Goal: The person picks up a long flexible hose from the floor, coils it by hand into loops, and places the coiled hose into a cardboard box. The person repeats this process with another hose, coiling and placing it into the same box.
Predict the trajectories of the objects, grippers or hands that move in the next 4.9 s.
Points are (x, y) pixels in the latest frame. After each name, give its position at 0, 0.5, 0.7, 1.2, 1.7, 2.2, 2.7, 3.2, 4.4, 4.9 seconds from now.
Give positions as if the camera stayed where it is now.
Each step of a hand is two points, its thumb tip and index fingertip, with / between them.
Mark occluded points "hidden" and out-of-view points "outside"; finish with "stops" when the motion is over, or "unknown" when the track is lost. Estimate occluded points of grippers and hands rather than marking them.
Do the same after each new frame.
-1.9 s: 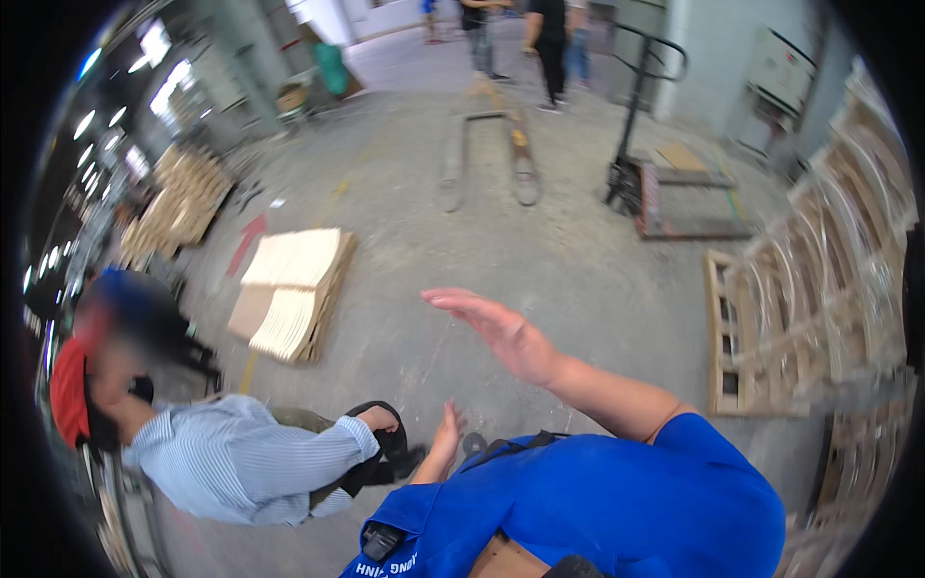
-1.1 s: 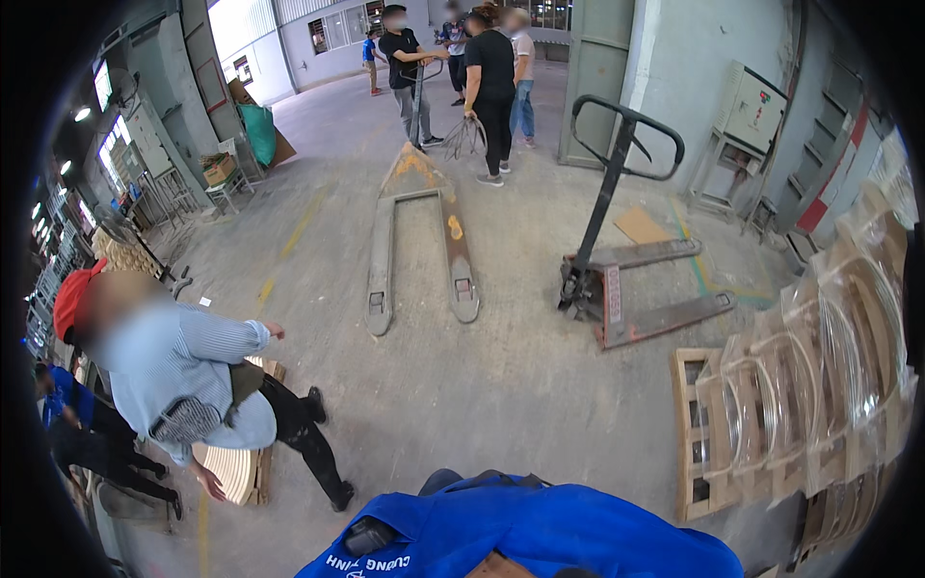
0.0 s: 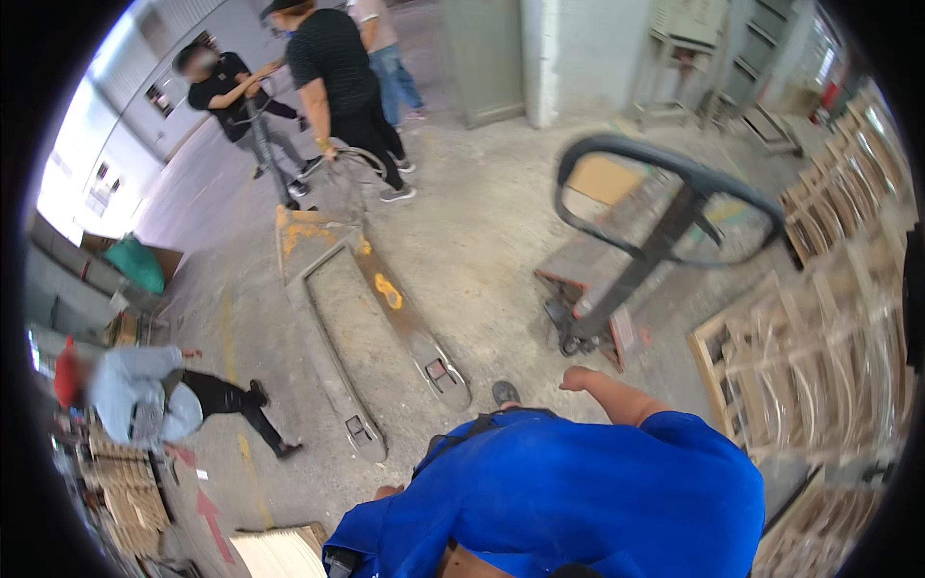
long grey-brown flexible hose: (344, 176) (344, 176) (344, 176) (344, 176) (344, 176) (290, 182) (270, 226) (247, 254) (213, 333) (167, 320)
left hand: (405, 487)/(398, 491) (370, 440)/(373, 451) (345, 420)/(345, 431) (331, 247)/(322, 242) (269, 126)/(262, 102) (262, 130)/(268, 110) (225, 175)/(225, 166) (198, 246)/(191, 254) (168, 346)/(151, 374) (137, 339)/(131, 353)
right hand: (557, 388)/(568, 384) (512, 326)/(520, 324) (501, 343)/(511, 342) (537, 287)/(544, 293) (454, 223)/(459, 226) (426, 250)/(436, 252) (320, 171)/(321, 172) (230, 186)/(227, 192) (174, 253)/(170, 271) (135, 261)/(133, 274)

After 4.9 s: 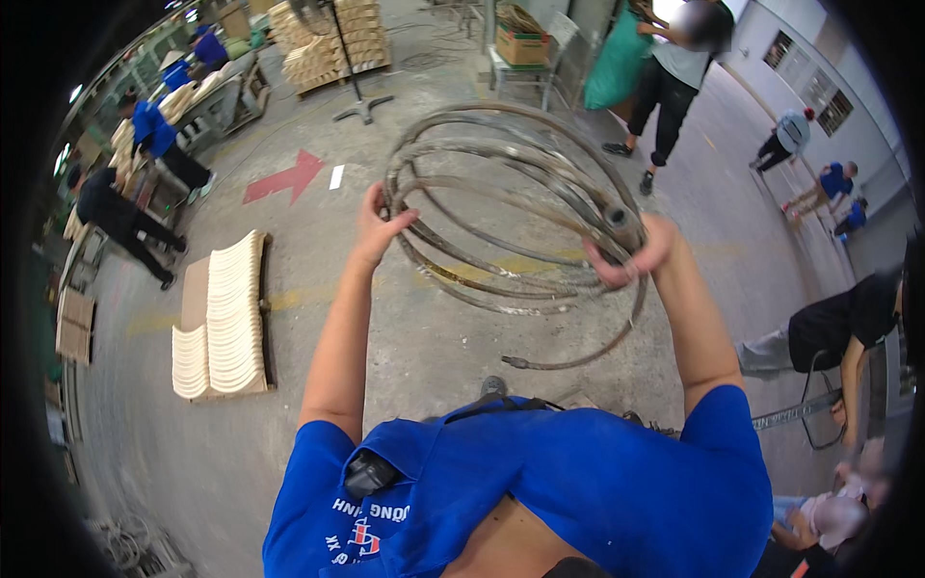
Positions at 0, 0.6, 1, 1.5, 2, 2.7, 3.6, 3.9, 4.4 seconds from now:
long grey-brown flexible hose: (513, 217) (477, 122) (475, 116) (446, 93) (403, 60) (385, 70) (419, 17) (439, 35) (425, 36)
left hand: (420, 221)/(396, 182) (489, 169)/(461, 124) (452, 121)/(457, 111) (436, 73)/(449, 73) (366, 60)/(373, 58) (309, 69)/(311, 75) (401, 11)/(395, 11) (423, 26)/(425, 26) (411, 12)/(412, 19)
right hand: (633, 283)/(592, 261) (487, 107)/(488, 109) (446, 103)/(454, 100) (447, 113)/(447, 98) (499, 40)/(500, 46) (561, 61)/(564, 64) outside outside (466, 26)/(482, 17)

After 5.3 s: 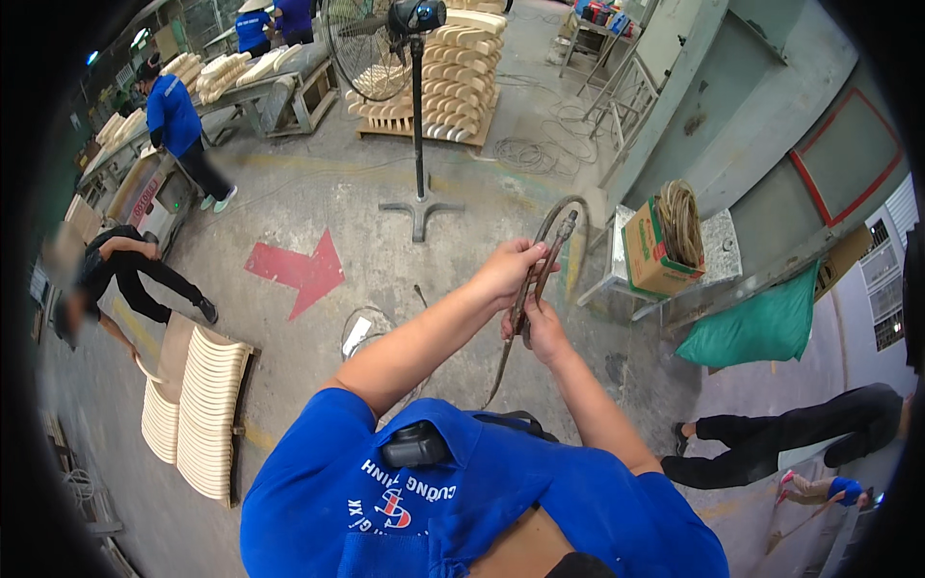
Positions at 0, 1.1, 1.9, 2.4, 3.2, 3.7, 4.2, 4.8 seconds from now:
long grey-brown flexible hose: (528, 289) (466, 315) (528, 236) (478, 278) (497, 270) (561, 149) (584, 232) (493, 261)
left hand: (545, 246)/(553, 253) (443, 355)/(441, 367) (392, 176)/(383, 190) (403, 138)/(416, 151) (453, 269)/(468, 231) (457, 241)/(443, 232) (460, 265)/(453, 270) (290, 240)/(302, 252)
right hand: (528, 290)/(504, 306) (628, 166)/(605, 199) (806, 297)/(769, 321) (607, 316)/(617, 322) (577, 214)/(580, 194) (676, 148)/(676, 165) (684, 239)/(676, 259) (685, 299)/(687, 304)

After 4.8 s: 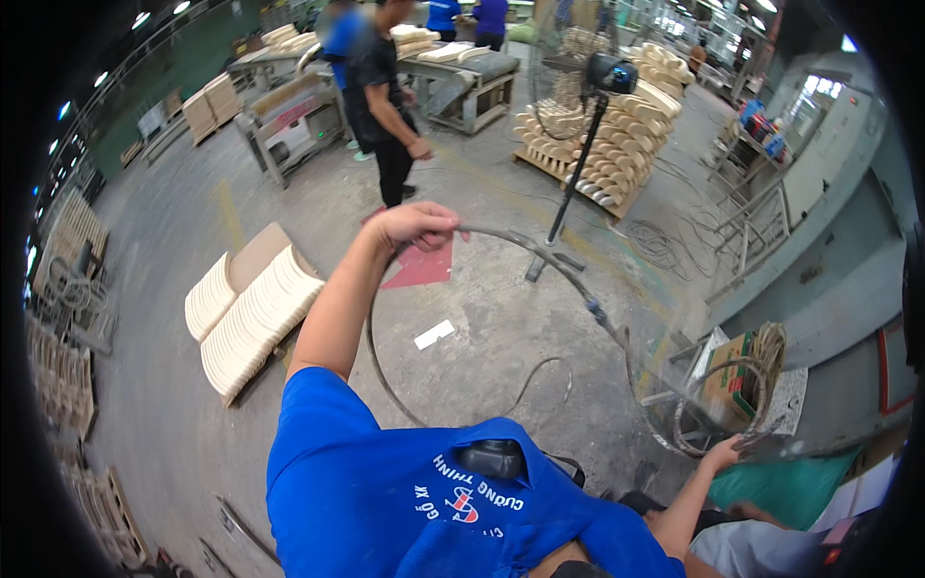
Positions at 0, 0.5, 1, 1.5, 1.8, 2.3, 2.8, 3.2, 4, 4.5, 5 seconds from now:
long grey-brown flexible hose: (607, 329) (555, 327) (562, 265) (668, 318) (713, 260) (703, 281) (626, 349) (637, 341) (613, 386) (684, 354) (754, 409)
left hand: (451, 225)/(456, 240) (335, 289)/(329, 298) (384, 308)/(386, 319) (403, 318)/(398, 328) (461, 285)/(467, 282) (562, 276)/(542, 265) (566, 196)/(572, 214) (571, 301)/(589, 281) (565, 452)/(605, 455) (565, 430)/(579, 422) (614, 371)/(614, 368)
right hand: (739, 436)/(738, 442) (753, 333)/(745, 333) (644, 220)/(641, 231) (821, 295)/(810, 306) (839, 264)/(822, 285) (843, 268)/(823, 293) (697, 350)/(694, 355) (679, 348)/(676, 358) (678, 378)/(658, 382) (736, 372)/(736, 372) (792, 503)/(808, 493)

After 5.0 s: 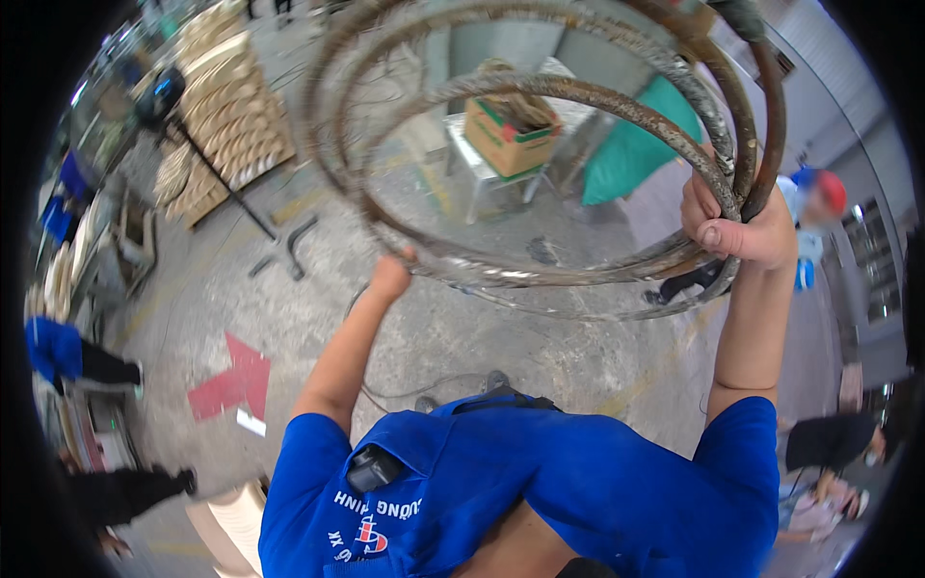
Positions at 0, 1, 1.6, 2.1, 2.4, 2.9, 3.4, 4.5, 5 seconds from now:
long grey-brown flexible hose: (542, 159) (482, 258) (514, 250) (567, 203) (682, 338) (665, 381) (676, 389) (686, 358) (688, 371)
left hand: (412, 265)/(410, 263) (488, 254)/(480, 242) (452, 271)/(454, 257) (539, 376)/(555, 355) (503, 304)/(490, 301) (668, 311)/(662, 316) (696, 336)/(680, 333) (558, 299)/(571, 318) (642, 341)/(625, 371)
right hand: (707, 240)/(711, 201) (475, 292)/(478, 269) (555, 283)/(553, 260) (710, 421)/(712, 372) (738, 445)/(740, 412) (652, 410)/(652, 393) (672, 409)/(672, 394) (740, 460)/(747, 436) (745, 417)/(749, 373)

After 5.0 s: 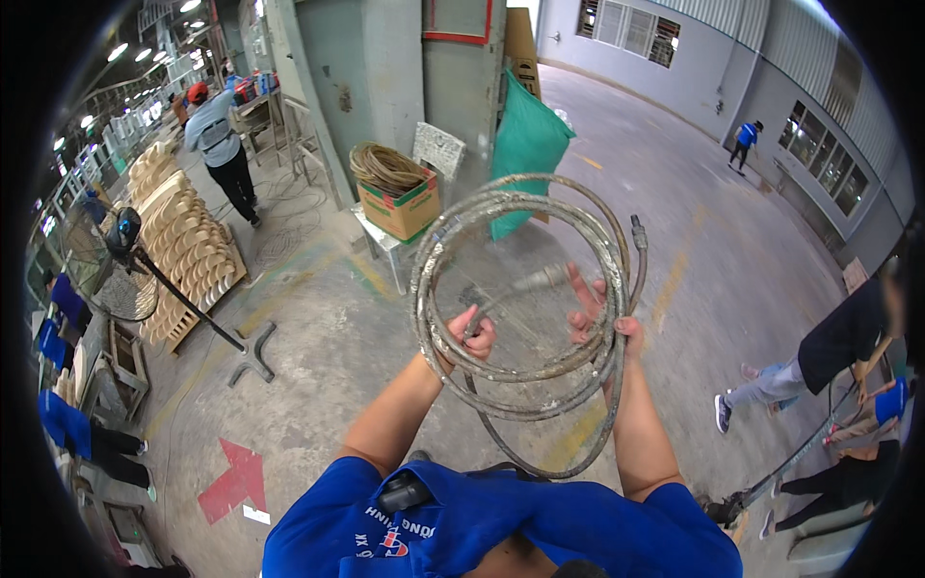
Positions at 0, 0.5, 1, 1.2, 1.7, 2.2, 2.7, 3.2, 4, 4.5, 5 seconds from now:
long grey-brown flexible hose: (523, 311) (530, 297) (507, 322) (503, 330) (496, 386) (511, 413) (503, 416) (529, 403) (606, 456) (576, 465) (569, 435)
left hand: (472, 304)/(473, 339) (390, 308)/(396, 304) (401, 290)/(409, 293) (289, 235)/(307, 240) (427, 304)/(433, 310) (470, 391)/(482, 399) (453, 431)/(456, 434) (468, 392)/(480, 420) (569, 413)/(570, 445) (575, 408)/(561, 450) (566, 401)/(537, 427)
right hand: (622, 327)/(597, 280) (620, 342)/(599, 307) (596, 331)/(570, 305) (590, 356)/(575, 337) (582, 437)/(566, 420) (588, 397)/(560, 366) (580, 400)/(535, 357) (589, 388)/(564, 342) (693, 435)/(689, 418) (590, 488)/(606, 488) (588, 462)/(609, 457)

